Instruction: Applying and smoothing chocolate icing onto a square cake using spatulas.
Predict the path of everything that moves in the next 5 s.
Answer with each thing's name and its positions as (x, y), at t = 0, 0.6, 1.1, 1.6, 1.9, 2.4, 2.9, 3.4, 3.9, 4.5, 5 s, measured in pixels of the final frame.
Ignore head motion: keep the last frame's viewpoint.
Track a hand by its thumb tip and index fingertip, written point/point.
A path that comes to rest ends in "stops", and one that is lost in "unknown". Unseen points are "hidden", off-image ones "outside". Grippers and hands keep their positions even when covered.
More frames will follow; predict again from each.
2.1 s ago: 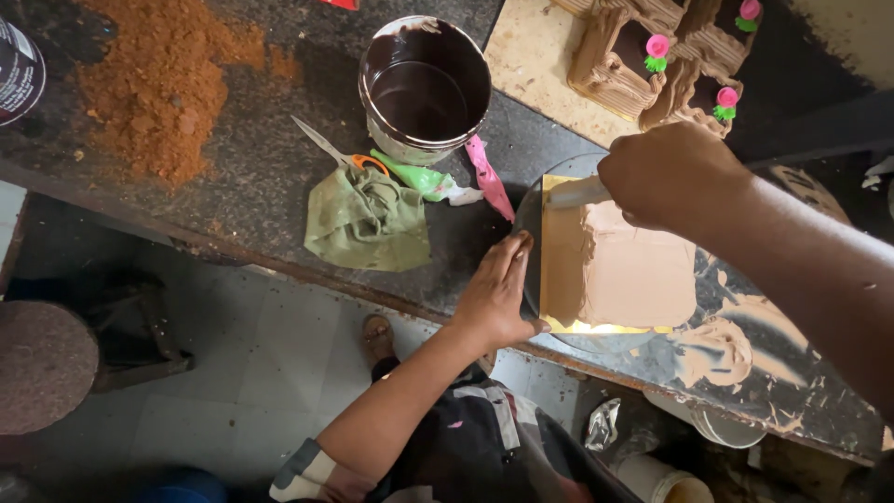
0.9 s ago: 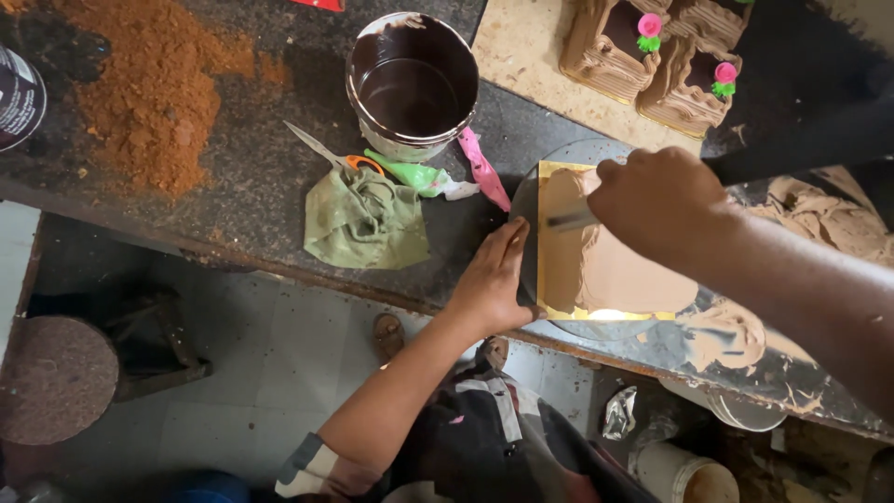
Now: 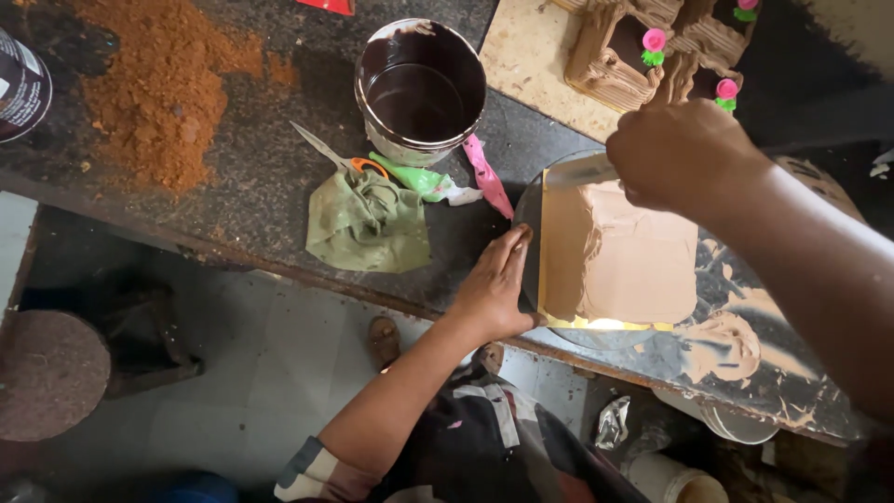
long icing spatula with black handle: (670, 154) (685, 218) (697, 257) (805, 328) (720, 394) (707, 377) (719, 379) (693, 305) (702, 181) (705, 264) (713, 310)
square chocolate-iced cake on gold board: (620, 251) (620, 251) (620, 251) (726, 289) (765, 296) (730, 298) (737, 314) (665, 291) (617, 281) stops
left hand: (540, 320)/(525, 230) (537, 314)/(526, 230) (532, 322)/(529, 226) (550, 341)/(547, 328) (577, 348)/(553, 305) (567, 332)/(544, 295) (575, 332)/(548, 293) (583, 340)/(534, 272) (570, 333)/(528, 259) (570, 330)/(531, 254) (557, 342)/(532, 252)
right hand: (639, 185)/(638, 177) (636, 259)/(633, 245) (628, 300)/(624, 300) (780, 320)/(792, 298) (717, 396)/(724, 406) (703, 383)/(701, 383) (725, 394)/(714, 414) (665, 293)/(662, 292) (623, 226)/(626, 221) (627, 303)/(623, 299) (636, 341)/(635, 335)

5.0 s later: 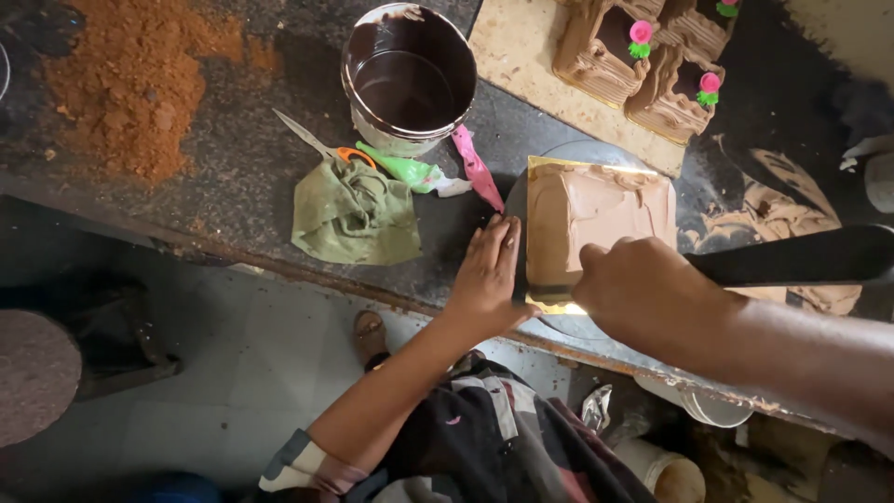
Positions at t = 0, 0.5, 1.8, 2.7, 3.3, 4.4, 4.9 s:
long icing spatula with black handle: (687, 271) (683, 203) (685, 262) (662, 158) (658, 176) (794, 216) (735, 409)
left hand: (538, 312)/(514, 221) (533, 311)/(513, 219) (534, 308)/(516, 219) (524, 304)/(514, 218) (528, 305)/(512, 215) (501, 279)/(497, 240) (565, 324)/(553, 285)
right hand: (614, 303)/(614, 298) (615, 231)/(616, 234) (617, 297)/(609, 296) (624, 181)/(626, 177) (617, 205)/(616, 192) (774, 228)/(764, 190) (737, 404)/(748, 377)

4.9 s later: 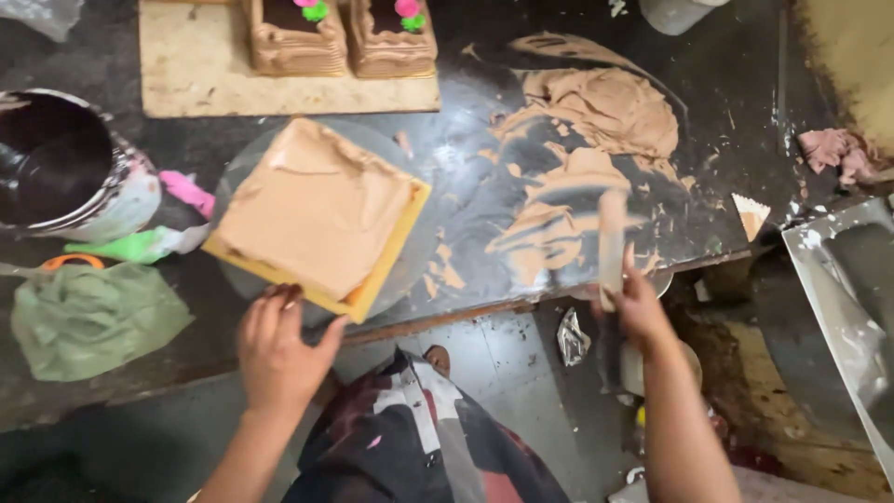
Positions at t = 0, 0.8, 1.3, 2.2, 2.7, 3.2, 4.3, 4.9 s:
long icing spatula with black handle: (610, 291) (569, 245) (558, 306) (584, 205) (604, 267) (551, 313) (590, 273) (576, 293)
square chocolate-iced cake on gold board: (321, 212) (345, 221) stops
round grey cake turntable: (324, 221) (350, 230) stops
left hand: (340, 319)/(299, 292) (370, 315)/(334, 299) (363, 315)/(318, 288) (366, 325)/(315, 303) (357, 315)/(307, 296) (420, 358)/(401, 337) (581, 344)/(555, 308) (370, 333)/(286, 344)
right hand: (609, 285)/(608, 254) (564, 255)/(572, 246) (548, 317)/(538, 310) (589, 199)/(586, 185) (605, 281)/(605, 272) (542, 308)/(535, 315) (582, 272)/(580, 247) (576, 299)/(573, 299)

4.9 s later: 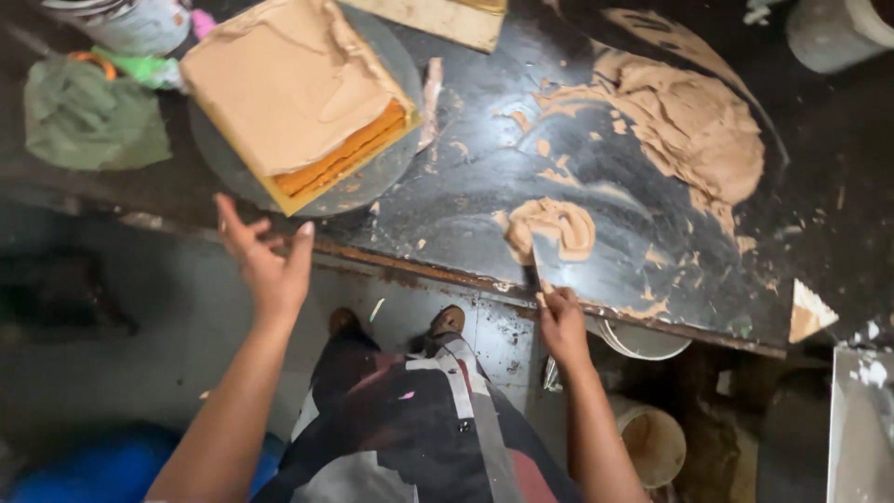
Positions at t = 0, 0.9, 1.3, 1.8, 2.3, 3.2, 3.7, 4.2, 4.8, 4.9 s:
long icing spatula with black handle: (546, 293) (384, 125) (218, 19) (216, 47) outside (232, 66) (548, 125) (576, 282) (446, 239) (374, 211)
square chocolate-iced cake on gold board: (296, 95) (173, 78) (77, 77) (77, 77) (77, 77) (77, 77) (156, 58) (277, 95) (253, 90) (250, 86)
round grey cake turntable: (307, 112) (269, 112) (255, 110) (255, 110) (255, 110) (255, 110) (257, 99) (295, 112) (288, 104) (286, 103)
left hand: (302, 228)/(215, 200) (282, 204)/(175, 126) (280, 200)/(201, 119) (279, 199)/(197, 122) (281, 202)/(194, 122) (275, 211)/(188, 119) (277, 207)/(190, 124) (279, 219)/(179, 132) (294, 207)/(199, 129) (300, 207)/(203, 126)
right hand: (543, 298)/(542, 298) (367, 131)/(377, 133) (194, 51)/(219, 56) (205, 95)/(215, 90) (154, 3)/outside (211, 129)/(223, 127) (534, 143)/(544, 142) (568, 289)/(571, 286) (444, 253)/(443, 264) (369, 230)/(381, 229)

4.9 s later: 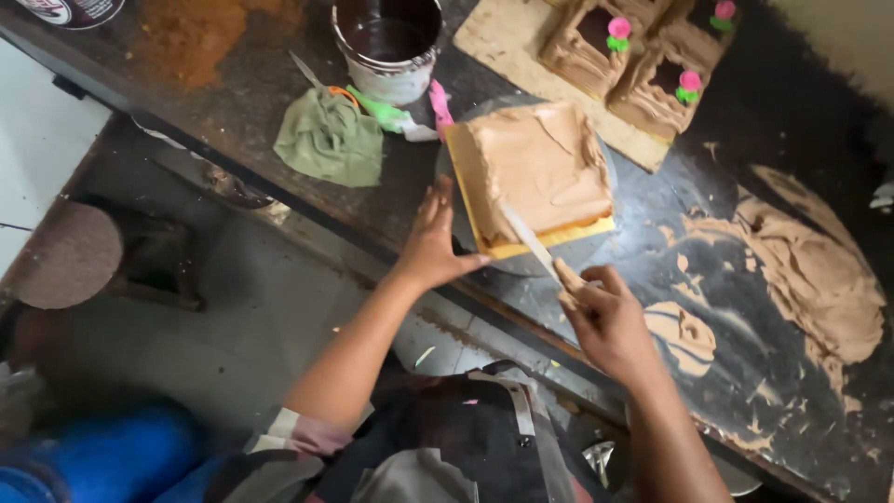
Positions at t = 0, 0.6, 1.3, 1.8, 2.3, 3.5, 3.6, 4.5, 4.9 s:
long icing spatula with black handle: (573, 288) (573, 202) (560, 124) (555, 109) (543, 72) (553, 101) (554, 82) (554, 147) (567, 110)
square chocolate-iced cake on gold board: (534, 173) (532, 175) (541, 200) stops
left hand: (486, 260)/(442, 178) (484, 265)/(447, 178) (478, 261)/(450, 173) (475, 262)/(446, 173) (473, 263)/(446, 175) (471, 258)/(449, 170) (473, 259)/(449, 170) (468, 258)/(450, 170) (459, 253)/(449, 163)
right hand: (567, 302)/(571, 304) (508, 222)/(512, 210) (508, 171)/(512, 170) (522, 162)/(524, 161) (509, 117)/(510, 106) (509, 136)/(512, 137) (512, 120)/(514, 122) (516, 170)/(523, 169) (515, 144)/(516, 138)

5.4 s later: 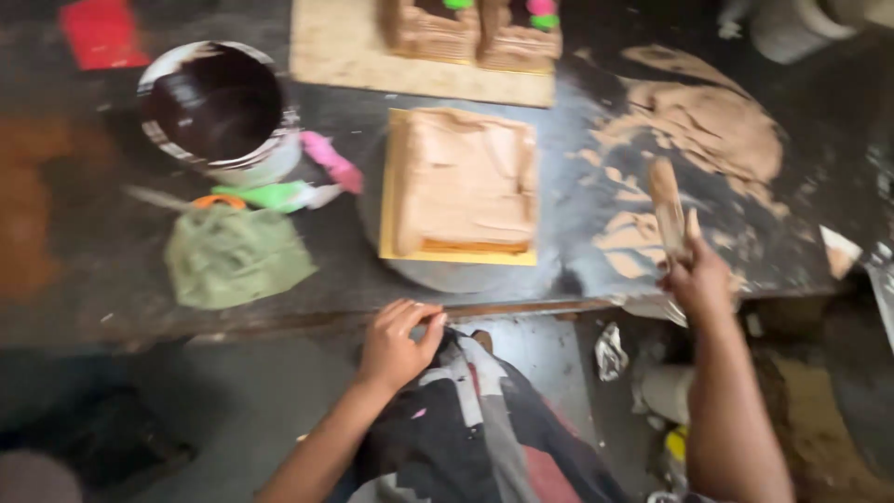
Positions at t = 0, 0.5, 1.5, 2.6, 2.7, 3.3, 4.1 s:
long icing spatula with black handle: (679, 254) (594, 283) (665, 318) (514, 231) (544, 229) (504, 135) (472, 88)
square chocolate-iced cake on gold board: (464, 184) (447, 189) (465, 196) (477, 203) (476, 204) (483, 213) (483, 213)
round grey cake turntable: (458, 198) (448, 203) (466, 208) (470, 215) (470, 212) (476, 218) (476, 218)
left hand: (438, 313)/(433, 307) (426, 291)/(429, 298) (450, 298)/(408, 276) (470, 297)/(413, 259) (468, 296)/(411, 258) (463, 299)/(398, 242) (459, 304)/(398, 242)
right hand: (674, 264)/(680, 235) (596, 296)/(596, 283) (669, 330)/(665, 323) (511, 250)/(509, 236) (533, 241)/(532, 222) (470, 189)/(476, 184) (455, 137)/(460, 132)

